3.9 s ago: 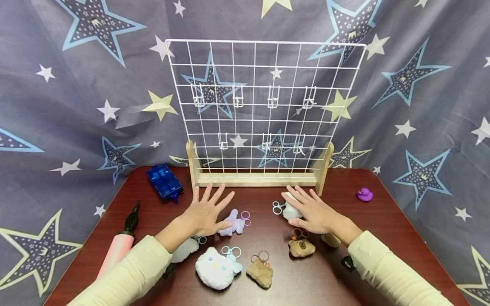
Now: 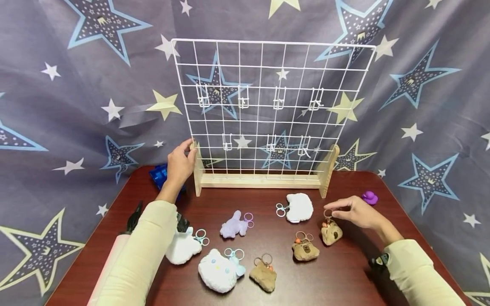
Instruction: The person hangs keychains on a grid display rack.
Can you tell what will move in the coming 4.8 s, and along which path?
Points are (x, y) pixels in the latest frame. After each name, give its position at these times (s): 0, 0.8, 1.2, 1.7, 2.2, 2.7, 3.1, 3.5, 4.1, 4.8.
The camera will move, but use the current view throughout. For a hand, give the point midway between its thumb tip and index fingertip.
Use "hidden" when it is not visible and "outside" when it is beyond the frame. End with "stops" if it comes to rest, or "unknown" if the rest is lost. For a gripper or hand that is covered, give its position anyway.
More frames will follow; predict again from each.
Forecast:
brown plush bear keychain: (332, 233) (331, 180) (328, 158) (317, 138) (315, 134) (316, 132) (313, 131) stops
right hand: (323, 211) (330, 159) (330, 133) (321, 113) (318, 109) (318, 108) (321, 116) (320, 138) (314, 171) (303, 210)

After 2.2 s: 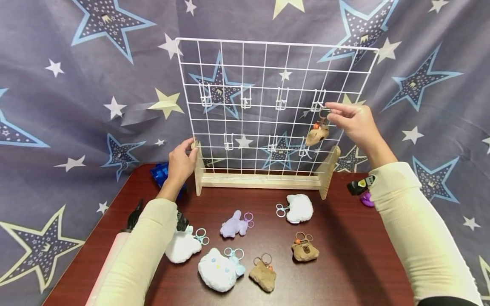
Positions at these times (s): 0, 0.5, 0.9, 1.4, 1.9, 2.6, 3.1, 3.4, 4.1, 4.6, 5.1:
brown plush bear keychain: (305, 252) (305, 252) (305, 252) (305, 252) (305, 252) (305, 252) (305, 252) (305, 252) (305, 250) (305, 250) (302, 242)
right hand: (320, 110) (320, 109) (323, 117) (322, 139) (315, 172) (304, 211) (297, 230) (296, 232) (298, 234) (296, 230) (296, 219)

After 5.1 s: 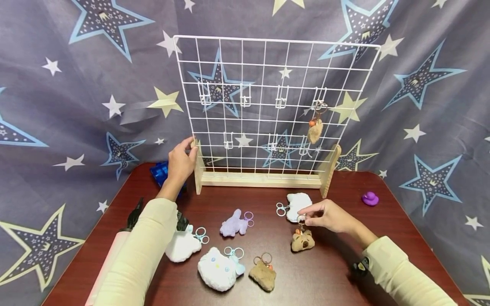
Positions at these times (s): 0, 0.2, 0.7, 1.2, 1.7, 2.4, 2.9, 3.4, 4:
brown plush bear keychain: (302, 241) (298, 229) (296, 217) (293, 193) (290, 162) (284, 130) (282, 128) (278, 125) (278, 125)
right hand: (296, 218) (298, 214) (298, 201) (296, 174) (291, 139) (283, 105) (281, 104) (283, 111) (278, 143)

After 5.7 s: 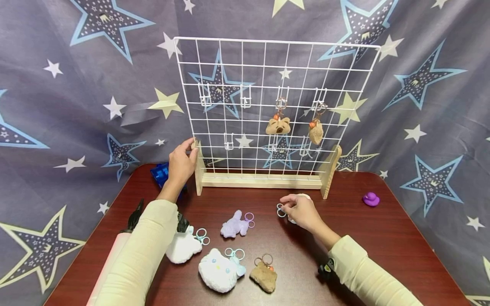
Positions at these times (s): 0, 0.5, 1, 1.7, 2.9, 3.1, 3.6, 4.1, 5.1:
white plush cat keychain: (299, 207) (302, 202) (304, 199) (304, 196) (294, 194) (293, 198) (285, 205) (282, 193) (254, 155)
right hand: (277, 205) (277, 211) (278, 210) (282, 211) (285, 202) (286, 198) (284, 190) (276, 175) (251, 127)

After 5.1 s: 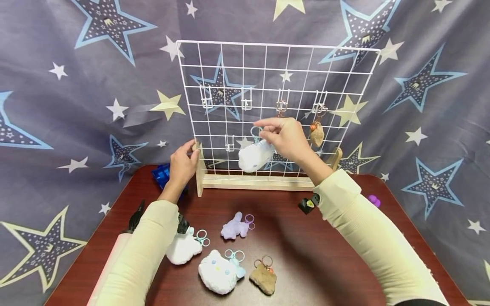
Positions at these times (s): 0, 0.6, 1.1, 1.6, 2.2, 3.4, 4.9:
white plush cat keychain: (255, 156) (250, 138) (247, 136) stops
right hand: (252, 129) (246, 109) (244, 107) (246, 108) (250, 131) (248, 194) (245, 218)

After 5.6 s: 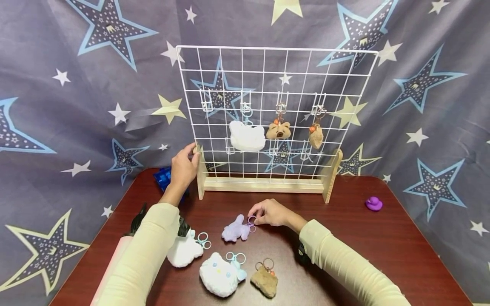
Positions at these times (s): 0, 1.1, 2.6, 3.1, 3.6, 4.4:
purple plush keychain: (236, 229) (248, 222) (227, 164) (208, 145) (210, 132) (207, 129)
right hand: (247, 220) (246, 205) (221, 140) (201, 121) (201, 110) (207, 110)

